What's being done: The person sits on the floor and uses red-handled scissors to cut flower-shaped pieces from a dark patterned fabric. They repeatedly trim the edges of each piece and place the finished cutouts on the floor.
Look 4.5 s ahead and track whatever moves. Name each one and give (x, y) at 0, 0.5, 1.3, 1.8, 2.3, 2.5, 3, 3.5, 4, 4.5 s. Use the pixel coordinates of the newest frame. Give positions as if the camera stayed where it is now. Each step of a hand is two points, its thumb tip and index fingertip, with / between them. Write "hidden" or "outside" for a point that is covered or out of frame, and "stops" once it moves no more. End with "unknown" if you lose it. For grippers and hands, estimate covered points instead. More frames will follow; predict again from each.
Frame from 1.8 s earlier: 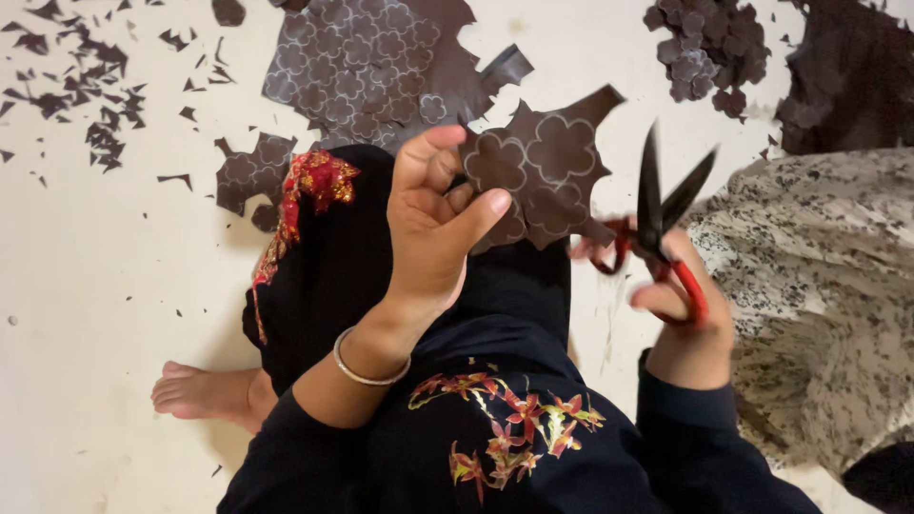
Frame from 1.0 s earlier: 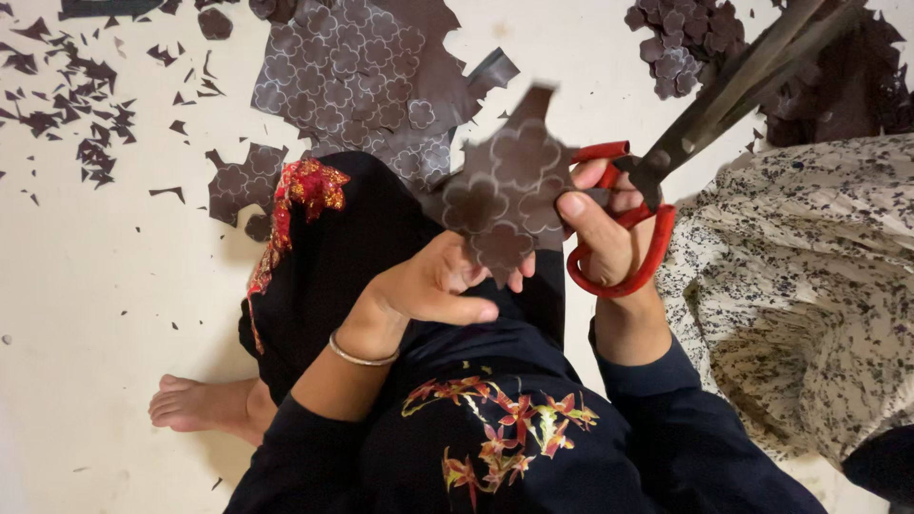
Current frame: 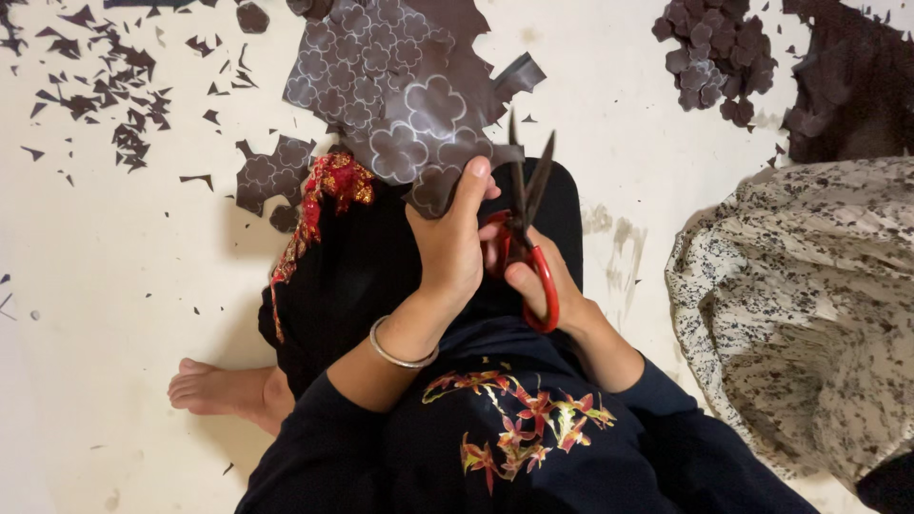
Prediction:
red-handled scissors: (521, 228) (515, 228) (525, 228) (527, 229) (531, 229) (535, 231) (539, 229) (563, 209) (611, 200) (617, 210)
small brown fabric piece with four flower outlines: (433, 140) (445, 153) (453, 163) (453, 163) (457, 162) (457, 160) (456, 156) (475, 157) (521, 198) (539, 185)
left hand: (482, 161)/(486, 164) (503, 184)/(507, 190) (508, 197)/(508, 202) (505, 202)/(502, 206) (511, 205)/(503, 223) (511, 206)/(506, 214) (502, 202)/(492, 179) (494, 218)/(491, 219) (475, 202)/(499, 221) (519, 214)/(501, 200)
right hand: (514, 272)/(484, 235) (512, 266)/(479, 218) (541, 276)/(488, 244) (554, 288)/(493, 245) (561, 290)/(505, 260) (566, 290)/(515, 265) (573, 286)/(530, 268) (565, 265)/(520, 229) (557, 227)/(550, 230) (547, 234)/(544, 224)

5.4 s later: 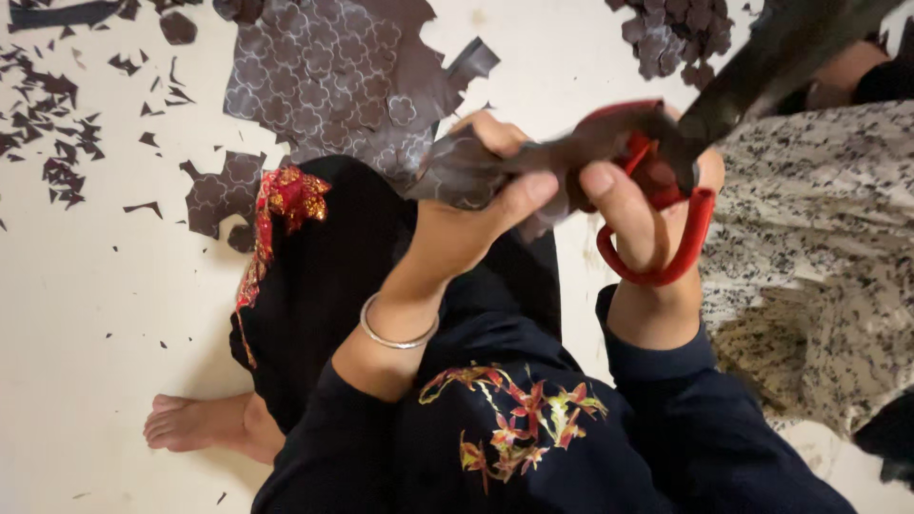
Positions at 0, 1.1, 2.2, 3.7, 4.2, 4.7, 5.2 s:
red-handled scissors: (685, 143) (649, 121) (578, 149) (541, 188) (543, 187) (552, 189) (552, 190)
small brown fabric piece with four flower outlines: (521, 174) (510, 163) (492, 126) (500, 143) (496, 141) (497, 146) (490, 147)
left hand: (552, 173)/(522, 149) (509, 160)/(509, 134) (473, 118)/(468, 100) (488, 132)/(482, 112) (485, 131)/(481, 112) (488, 130)/(485, 114) (478, 125)/(477, 108)
right hand: (590, 177)/(597, 138) (581, 159)/(595, 111) (559, 195)/(538, 171) (556, 234)/(520, 227) (564, 235)/(528, 226) (580, 237)/(543, 236) (581, 235)/(554, 245)

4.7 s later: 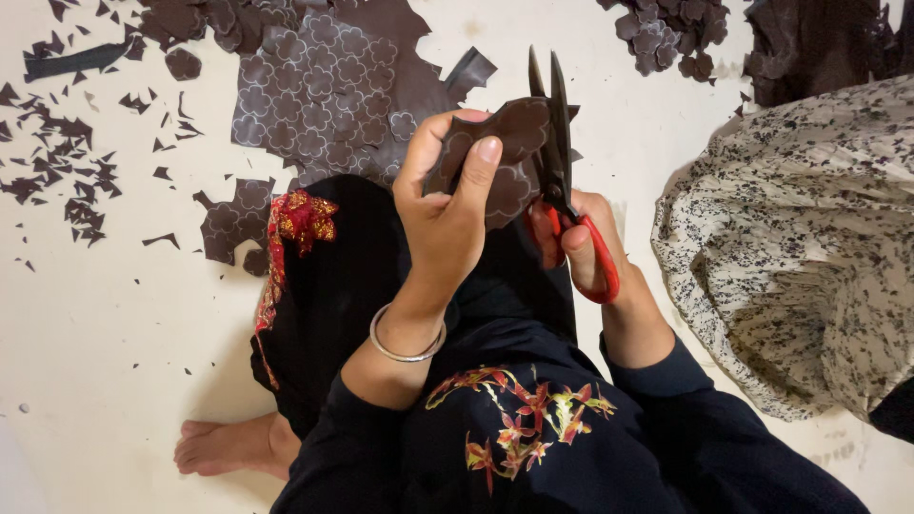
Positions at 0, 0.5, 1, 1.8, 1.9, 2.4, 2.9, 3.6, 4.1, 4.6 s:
red-handled scissors: (557, 194) (557, 195) (562, 195) (574, 216) (574, 218) (610, 178) (626, 153) (644, 143) (679, 146) (581, 187)
small brown fabric piece with four flower outlines: (500, 157) (493, 159) (494, 158) (479, 177) (476, 180) (475, 206) (531, 168) (542, 163) (556, 123) (463, 111)
left hand: (490, 142)/(486, 127) (480, 138)/(478, 121) (487, 135)/(480, 118) (472, 156)/(476, 137) (467, 162)/(474, 148) (460, 196)/(480, 154) (434, 131)/(520, 122) (532, 210)/(540, 183) (563, 235)/(570, 176) (495, 144)/(498, 137)
right hand: (589, 241)/(551, 240) (589, 239)/(563, 248) (599, 239)/(567, 249) (598, 251)/(593, 256) (592, 251)/(585, 258) (624, 228)/(582, 218) (576, 175)/(565, 177) (584, 163)/(564, 172) (607, 160)/(598, 172) (566, 224)/(555, 210)

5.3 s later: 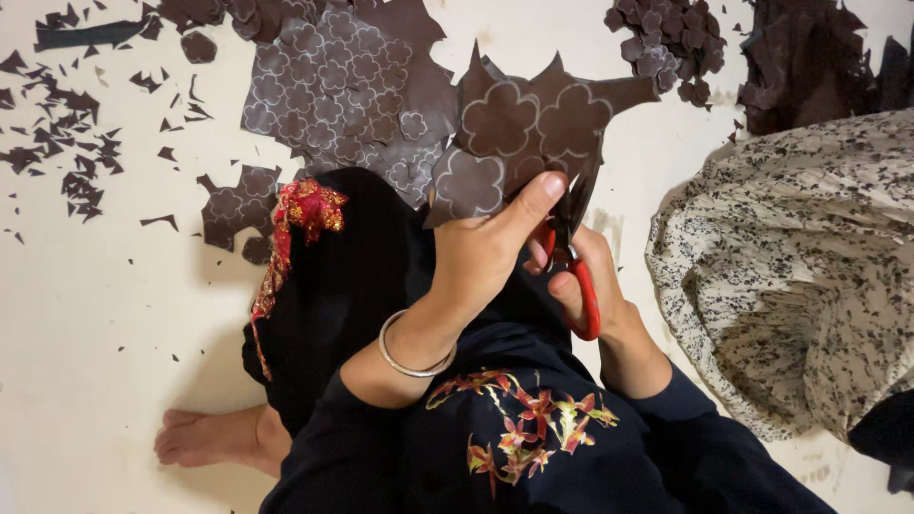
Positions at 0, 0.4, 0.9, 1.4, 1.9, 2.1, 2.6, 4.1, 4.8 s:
red-handled scissors: (564, 240) (570, 243) (572, 241) (571, 239) (580, 234) (586, 234) (610, 228) (592, 220) (581, 216)
small brown fabric piece with four flower outlines: (520, 143) (520, 152) (523, 154) (524, 155) (524, 153) (527, 155) (532, 160) (534, 137) (527, 128)
left hand: (550, 180)/(556, 193) (559, 187)/(557, 199) (561, 192)/(560, 203) (563, 193)/(561, 213) (557, 193)/(555, 193) (557, 194)/(557, 189) (558, 207)/(530, 128) (543, 189)/(496, 76) (547, 178)/(495, 75)
right hand: (564, 290)/(535, 247) (576, 296)/(540, 260) (588, 302)/(544, 261) (590, 299)/(553, 263) (605, 283)/(572, 254) (614, 285)/(578, 253) (640, 281)/(615, 243) (645, 268)/(618, 253) (621, 263)/(602, 261)

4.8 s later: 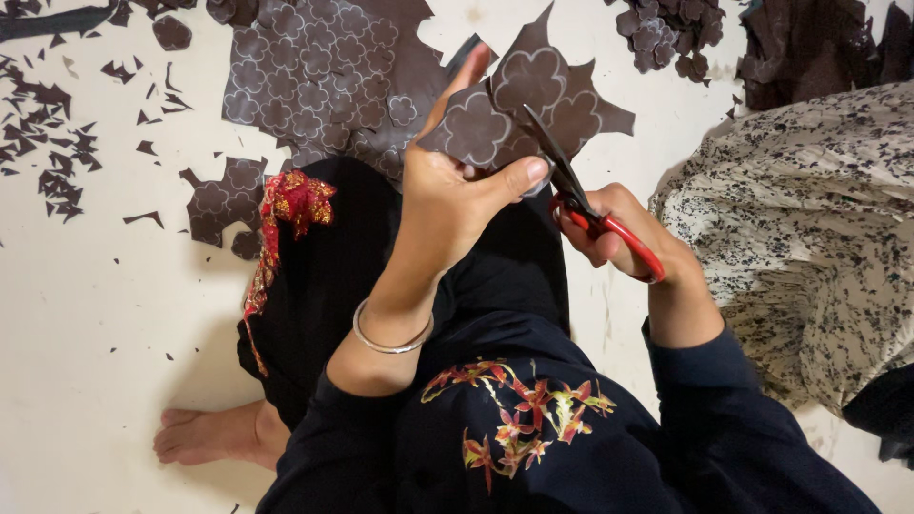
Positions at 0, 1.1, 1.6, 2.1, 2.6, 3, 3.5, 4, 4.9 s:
red-handled scissors: (577, 200) (562, 204) (565, 196) (576, 192) (561, 195) (546, 206) (558, 210) (566, 222) (607, 239)
left hand: (541, 163)/(484, 56) (541, 156)/(490, 54) (537, 157)/(489, 53) (536, 170)/(503, 66) (505, 128)/(491, 95) (516, 135)/(495, 138) (538, 152)/(519, 98) (521, 159)/(495, 81) (515, 160)/(502, 84)
right hand: (619, 248)/(599, 245) (591, 252)/(569, 249) (595, 244)/(581, 237) (610, 239)/(600, 229) (589, 243)/(579, 239) (552, 251)/(528, 254) (567, 257)/(546, 241) (600, 273)/(539, 247) (647, 293)/(595, 271)

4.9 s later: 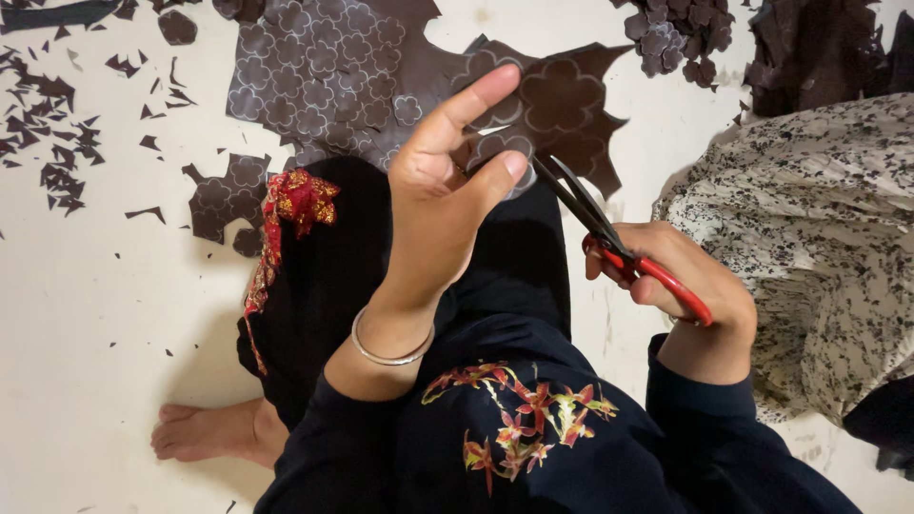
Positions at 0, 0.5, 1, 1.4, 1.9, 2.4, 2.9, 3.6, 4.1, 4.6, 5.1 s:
red-handled scissors: (611, 243) (593, 241) (596, 241) (580, 230) (586, 228) (597, 237) (593, 238) (607, 237) (603, 236) (590, 240) (622, 247)
small brown fabric piece with four flower outlines: (533, 114) (553, 133) (556, 129) (557, 125) (558, 129) (564, 139) (569, 146) (577, 154) (564, 137) (535, 113) (533, 122)
left hand: (521, 162)/(510, 85) (546, 183)/(532, 94) (549, 181)/(533, 95) (545, 184)/(519, 91) (554, 186)/(526, 98) (556, 196)/(536, 106) (562, 203)/(536, 118) (564, 214)/(551, 131) (557, 201)/(536, 113) (526, 169)/(531, 121) (531, 185)/(541, 126)
right hand: (650, 299)/(597, 275) (627, 298)/(575, 266) (642, 286)/(576, 277) (618, 289)/(556, 262) (620, 288)/(579, 256) (655, 291)/(576, 271) (642, 297)/(583, 269) (650, 284)/(606, 253) (659, 285)/(580, 262) (648, 298)/(558, 258) (682, 303)/(614, 282)

